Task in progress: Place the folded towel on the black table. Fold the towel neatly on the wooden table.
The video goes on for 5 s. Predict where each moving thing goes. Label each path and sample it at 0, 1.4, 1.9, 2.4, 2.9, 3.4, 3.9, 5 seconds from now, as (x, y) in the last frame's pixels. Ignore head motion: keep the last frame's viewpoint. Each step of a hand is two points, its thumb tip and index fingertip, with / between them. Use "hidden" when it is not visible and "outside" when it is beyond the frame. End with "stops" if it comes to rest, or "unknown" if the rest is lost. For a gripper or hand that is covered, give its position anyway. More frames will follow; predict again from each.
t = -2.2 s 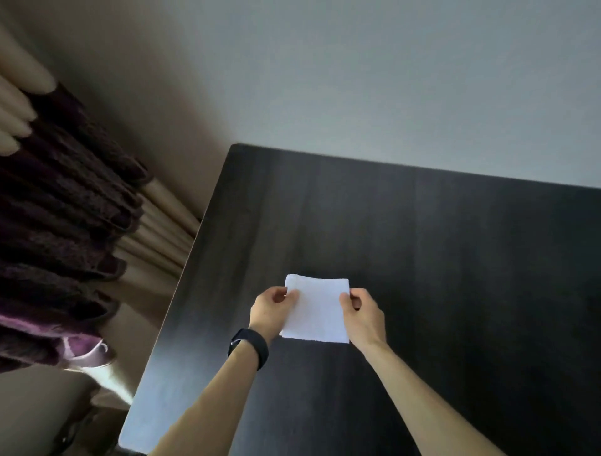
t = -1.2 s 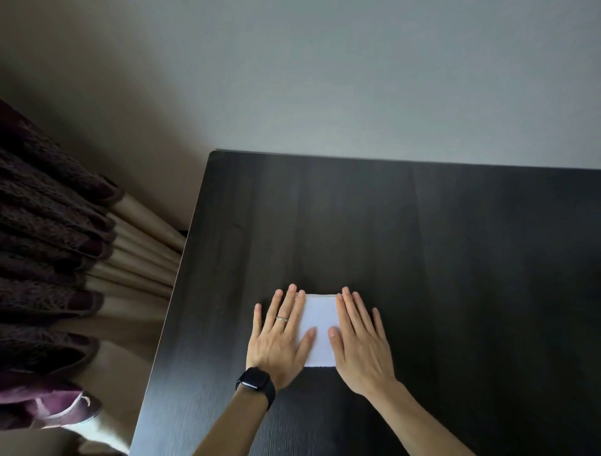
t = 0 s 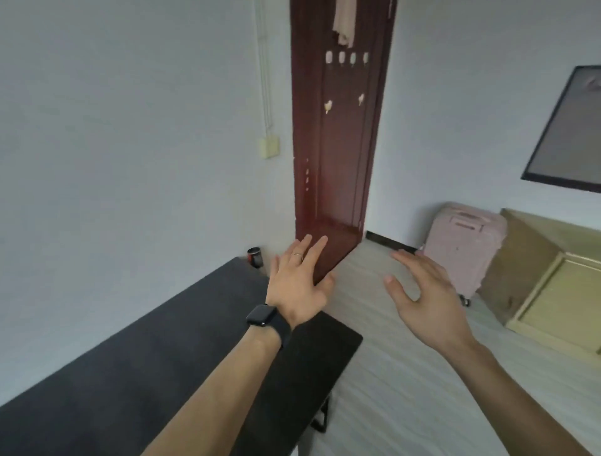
left hand: (333, 270)/(324, 233) outside outside outside outside outside outside outside
right hand: (388, 276)/(391, 254) outside outside outside outside outside outside outside

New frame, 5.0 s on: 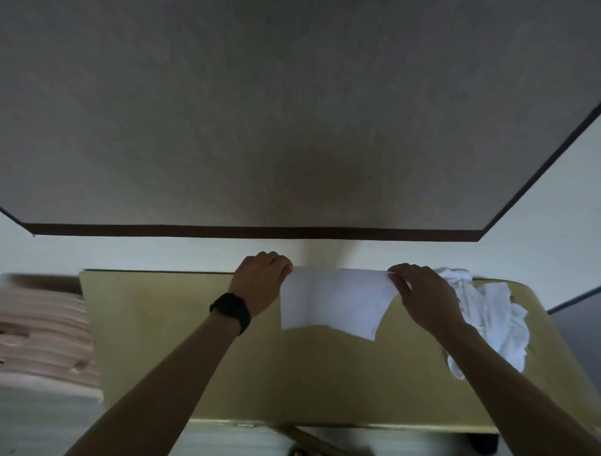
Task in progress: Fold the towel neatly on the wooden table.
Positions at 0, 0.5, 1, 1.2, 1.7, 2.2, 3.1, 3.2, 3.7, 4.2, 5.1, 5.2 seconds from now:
small white towel: (334, 301) (331, 342) (329, 379) (329, 377) (330, 378) (330, 378) (329, 370) (334, 360) (335, 365) (330, 372) (331, 360) (331, 360)
left hand: (284, 265)/(285, 270) (287, 369)/(288, 374) (286, 355)/(288, 354) (289, 341)/(289, 339) (287, 340)/(287, 340) (288, 339)/(289, 340) (308, 368)/(307, 357) (309, 377)/(309, 367) (309, 421)/(318, 395) (321, 394)/(320, 392) (314, 331)/(309, 343) (314, 330)/(307, 344)
right hand: (396, 275)/(391, 273) (385, 381)/(384, 377) (373, 365)/(372, 364) (372, 351)/(370, 349) (369, 347)/(371, 349) (369, 346)/(372, 346) (342, 347)/(345, 335) (334, 338)/(334, 325) (342, 430)/(342, 398) (361, 411)/(355, 400) (350, 331)/(352, 341) (350, 331)/(355, 344)

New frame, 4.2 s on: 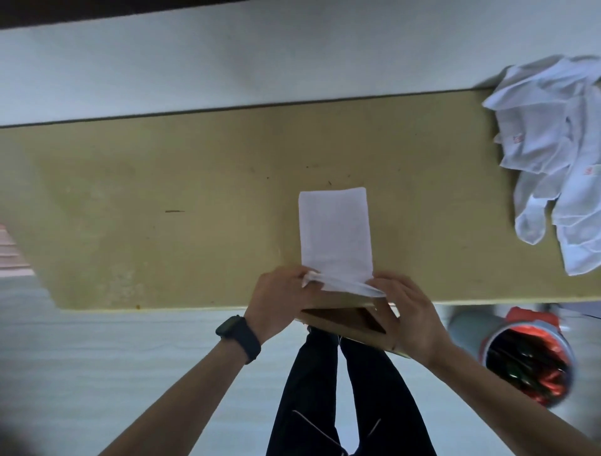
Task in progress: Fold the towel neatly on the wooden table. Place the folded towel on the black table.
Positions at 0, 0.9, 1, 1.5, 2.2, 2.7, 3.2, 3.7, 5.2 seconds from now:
small white towel: (335, 243) (333, 221) (333, 221) (334, 221) (156, 321) hidden hidden hidden outside
left hand: (320, 280)/(319, 275) (308, 193)/(303, 210) (308, 192)/(299, 212) (310, 204)/(295, 210) (81, 352)/(96, 359) unknown
right hand: (377, 294)/(369, 282) (365, 189)/(367, 203) (366, 189)/(371, 206) (351, 209)/(369, 206) (193, 241)/(223, 247) unknown

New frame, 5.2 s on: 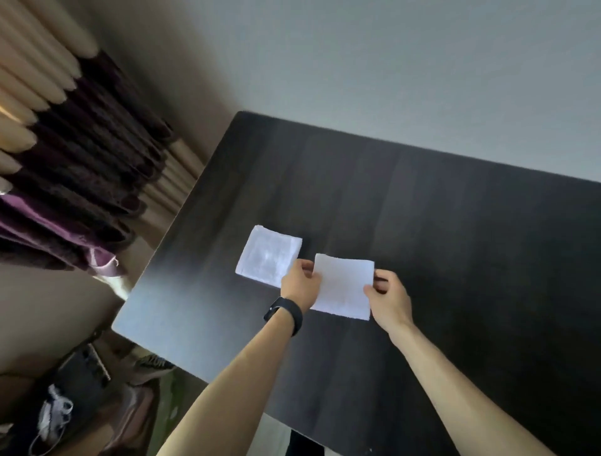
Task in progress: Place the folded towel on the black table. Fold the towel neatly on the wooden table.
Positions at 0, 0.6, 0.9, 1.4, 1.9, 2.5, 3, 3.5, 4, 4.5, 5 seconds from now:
small white towel: (342, 286) (339, 272) (341, 277) hidden hidden hidden hidden hidden hidden hidden hidden
left hand: (317, 274)/(313, 265) (315, 262)/(314, 239) (326, 258)/(332, 228) unknown
right hand: (369, 286)/(373, 272) (361, 274)/(369, 269) (360, 279)/(382, 273) unknown

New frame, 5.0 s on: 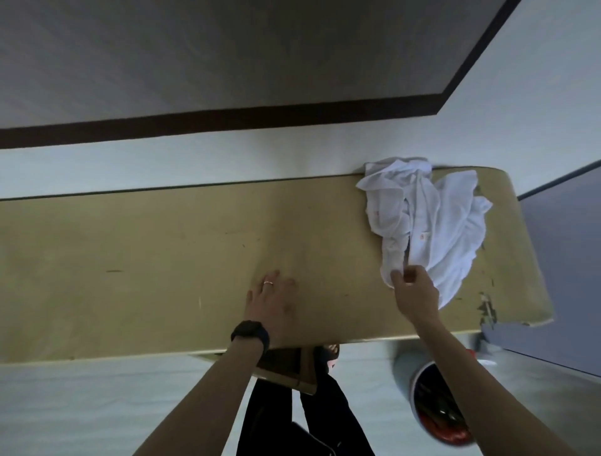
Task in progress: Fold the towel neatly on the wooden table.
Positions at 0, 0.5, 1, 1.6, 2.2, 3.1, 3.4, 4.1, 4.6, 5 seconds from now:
small white towel: (396, 240) (371, 256) (280, 250) (226, 260) (244, 250) (253, 308) (250, 305) (256, 293) stops
left hand: (289, 305)/(292, 278) (365, 220)/(368, 166) (276, 238)/(261, 228) (198, 210)/(210, 196) (141, 220)/(155, 217) (194, 360)/(199, 358) (196, 315)/(200, 313) (202, 271)/(205, 269) (217, 283)/(213, 267) (244, 299)/(237, 271)
right hand: (396, 270)/(400, 272) (414, 192)/(414, 206) (342, 206)/(321, 186) (259, 207)/(266, 207) (322, 220)/(320, 216) (318, 354)/(314, 351) (307, 318)/(306, 315) (303, 259)/(300, 258) (295, 269)/(306, 255) (271, 289)/(289, 266)

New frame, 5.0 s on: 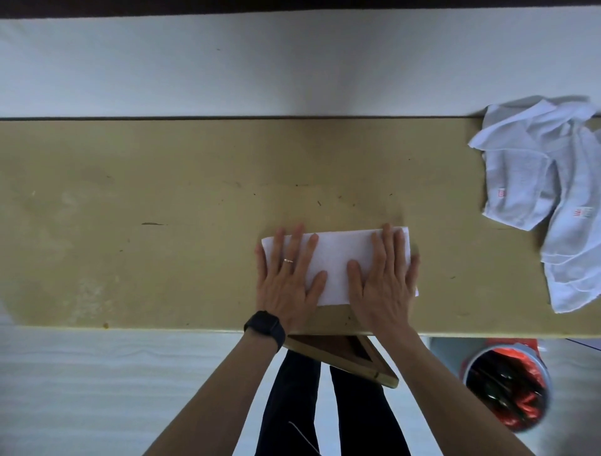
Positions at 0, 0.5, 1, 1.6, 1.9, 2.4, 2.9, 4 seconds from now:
small white towel: (338, 267) (329, 245) (332, 274) (336, 258) (334, 245) (332, 243) (331, 244) (322, 231)
left hand: (320, 272)/(311, 237) (300, 297)/(299, 280) (285, 325)/(303, 322) (316, 258)/(313, 265) (307, 218)/(305, 232) (310, 212)/(300, 231) (312, 231)/(285, 232) (294, 240)/(284, 240)
right hand: (355, 263)/(377, 236) (329, 234)/(332, 197) (364, 335)/(348, 317) (374, 267)/(370, 284) (371, 222)/(368, 240) (365, 217)/(368, 234) (350, 225)/(377, 231) (352, 226)/(351, 220)

